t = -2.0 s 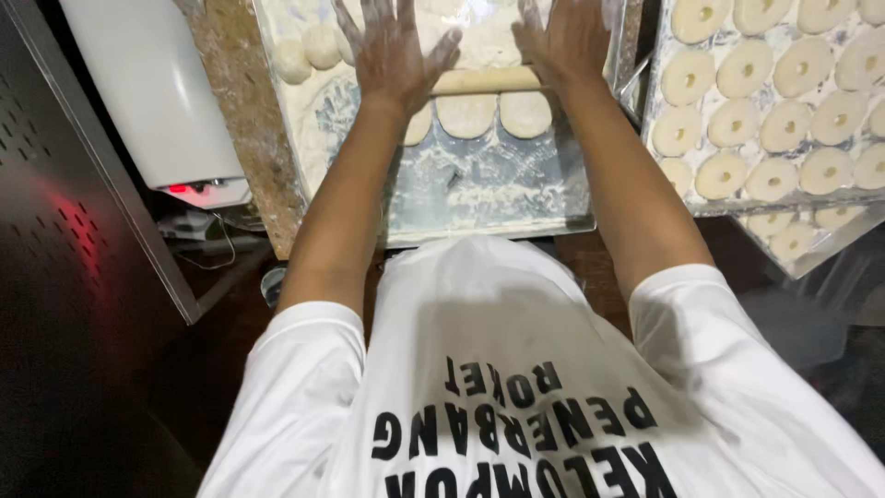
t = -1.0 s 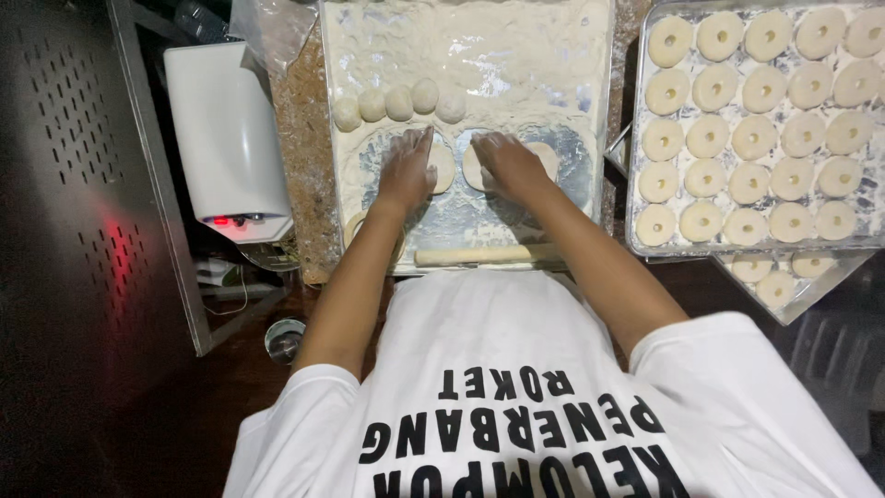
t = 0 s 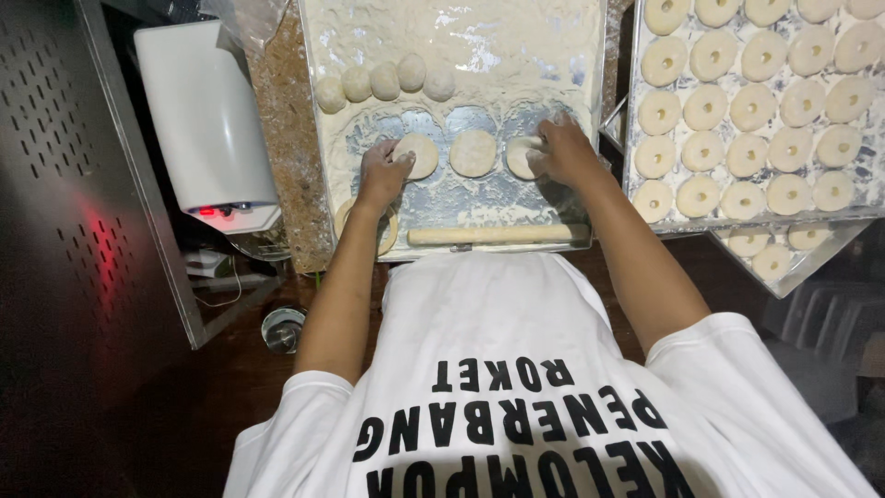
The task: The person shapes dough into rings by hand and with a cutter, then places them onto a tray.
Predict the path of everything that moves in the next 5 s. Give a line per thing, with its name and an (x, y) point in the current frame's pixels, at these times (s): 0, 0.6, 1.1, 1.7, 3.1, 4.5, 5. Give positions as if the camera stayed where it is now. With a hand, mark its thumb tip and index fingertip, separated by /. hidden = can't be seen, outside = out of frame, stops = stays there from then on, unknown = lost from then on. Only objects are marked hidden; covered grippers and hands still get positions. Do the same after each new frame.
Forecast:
wooden rolling pin: (495, 235) (495, 235) (482, 199) (483, 144) (489, 226) (479, 225) (484, 230)
tan shaping ring: (365, 228) (365, 228) (365, 228) (365, 228) (410, 151) (412, 183) (404, 156)
round dough piece: (413, 156) (412, 156) (413, 145) (413, 145) (403, 150) (414, 164) (405, 127)
round dough piece: (528, 156) (535, 152) (539, 131) stops
left hand: (410, 153)/(407, 144) (404, 153)/(395, 139) (429, 214)/(430, 199) (455, 181)/(418, 126) (432, 189)/(407, 142) (430, 199)/(396, 158) (432, 174)/(395, 138)
right hand: (532, 162)/(538, 138) (543, 157)/(553, 139) (543, 215)/(543, 195) (508, 152)/(549, 98) (528, 220)/(546, 208) stops

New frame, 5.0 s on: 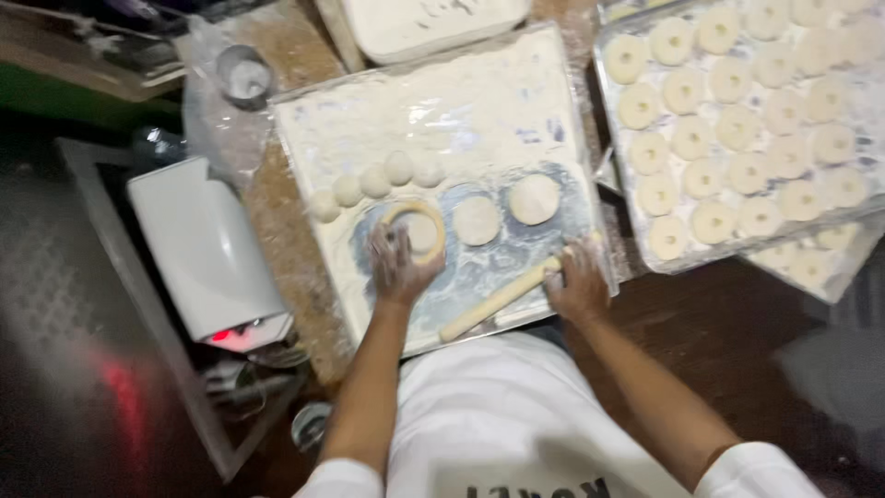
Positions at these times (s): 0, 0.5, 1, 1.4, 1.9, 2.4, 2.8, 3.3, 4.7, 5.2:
wooden rolling pin: (509, 293) (533, 300) (516, 266) (529, 270) (526, 274) (518, 293) (522, 245) (519, 279) (522, 274) (523, 290)
tan shaping ring: (412, 232) (415, 242) (383, 216) (491, 208) (491, 234) (491, 242) (476, 193) (488, 234) (526, 190) (518, 210)
round dough piece: (415, 232) (418, 237) (383, 216) (414, 218) stops
round dough piece: (476, 220) (476, 220) (476, 220) (503, 205) (509, 236) (506, 247) (484, 212) (502, 246) (470, 196) (470, 196)
left hand: (444, 249)/(402, 226) (454, 253)/(401, 231) (430, 236)/(370, 221) (508, 240)/(487, 200) (506, 263)/(493, 208) (500, 276)/(488, 224) (496, 234)/(472, 181) (507, 256)/(489, 209) (551, 239)/(530, 188) (539, 242)/(523, 189)
right hand: (553, 267)/(568, 250) (561, 269)/(575, 256) (551, 266)/(567, 247) (552, 262)/(565, 243) (555, 259)/(571, 245) (549, 273)/(567, 263) (561, 235)/(576, 221) (557, 264)/(574, 246) (542, 278)/(568, 257) (544, 268)/(574, 239)

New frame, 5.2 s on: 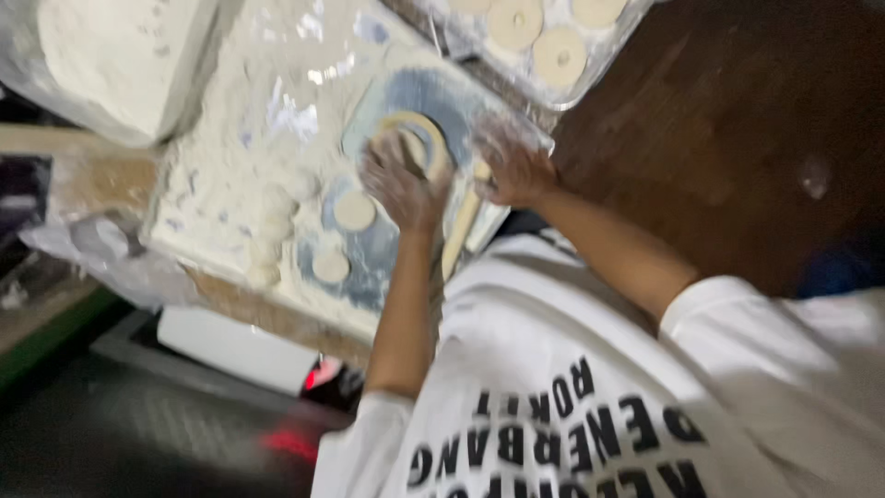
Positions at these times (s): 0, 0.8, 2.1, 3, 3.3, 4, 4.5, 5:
wooden rolling pin: (465, 219) (467, 177) (458, 199) (457, 217) (465, 176) (472, 197) (461, 200) (461, 200)
tan shaping ring: (409, 148) (383, 99) (388, 146) (361, 191) (412, 129) (396, 120) (338, 238) (362, 282)
round dough piece: (330, 264) (330, 264) (330, 264) (330, 264) (330, 264) (330, 264) (325, 250) (320, 249)
round dough piece: (354, 210) (354, 210) (354, 210) (355, 196) (348, 190) stops
round dough piece: (408, 149) (380, 92) (384, 118) (384, 118) (392, 134) (389, 107) (385, 97) (385, 97)
left hand: (447, 164)/(387, 139) (455, 127)/(388, 105) (429, 156)/(359, 162) (399, 175)/(336, 190) (447, 134)/(393, 113) (432, 133)/(360, 131) (370, 243)/(316, 265) (385, 282)/(325, 305)
right hand: (470, 181)/(472, 138) (470, 154)/(475, 120) (470, 163)/(463, 113) (466, 167)/(465, 120) (469, 161)/(465, 116) (473, 157)/(463, 115) (489, 194)/(492, 184) (461, 236)/(460, 218)

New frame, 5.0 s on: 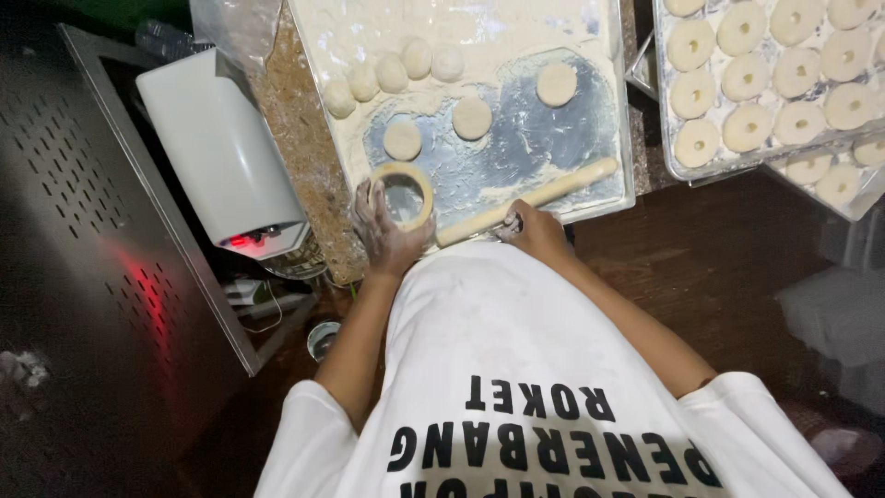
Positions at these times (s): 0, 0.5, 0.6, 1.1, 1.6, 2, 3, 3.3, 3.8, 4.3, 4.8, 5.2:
tan shaping ring: (400, 196) (397, 224) stops
round dough piece: (472, 118) (472, 118) (472, 118) (472, 118) (472, 118) (472, 118) (472, 118) (472, 118) (472, 118) (464, 121) (470, 135) (448, 146)
round dough piece: (556, 84) (556, 84) (556, 84) (556, 84) (556, 84) (556, 84) (556, 84) (556, 84) (556, 84) (537, 101) (546, 134) (576, 128)
small metal hole cutter: (510, 225) (486, 203) (480, 203) (402, 168) (398, 149) (418, 142) (501, 109) (558, 81) (561, 78) hidden hidden hidden
left hand: (428, 208)/(380, 177) (460, 193)/(473, 189) (470, 188)/(480, 184) (394, 141)/(403, 141) (398, 136)/(404, 135) (416, 125)/(423, 123) (501, 87)/(513, 90) (566, 75)/(566, 79) (563, 75)/(564, 84) (462, 132)/(459, 95) (478, 147)/(464, 140) (449, 149)/(435, 119)
right hand: (502, 230)/(512, 217) (491, 205)/(497, 193) (484, 193)/(494, 183) (505, 196)/(509, 187) (514, 192)/(514, 180) (548, 181)/(557, 181) (560, 185)/(565, 171) (555, 187)/(560, 170) (557, 174)/(567, 167) (534, 113)/(551, 78) (550, 137)/(546, 114) (584, 125)/(554, 112)

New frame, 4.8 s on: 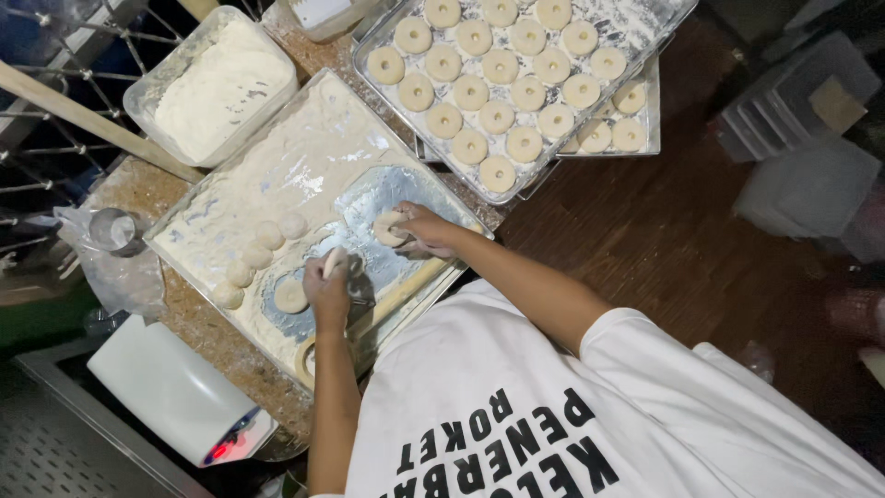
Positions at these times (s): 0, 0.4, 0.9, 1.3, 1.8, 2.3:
round dough piece: (333, 263) (329, 277) (370, 301) (366, 305) (369, 263) (370, 239)
round dough piece: (393, 228) (402, 215) (432, 189) outside outside outside
left hand: (346, 267)/(331, 269) (328, 281)/(307, 266) (374, 299)/(343, 293) (367, 308)/(349, 302) (355, 276)/(351, 272) (353, 250)/(351, 251)
right hand: (397, 229)/(389, 214) (402, 211)/(384, 213) (438, 167)/(404, 176) outside (593, 1)/outside outside

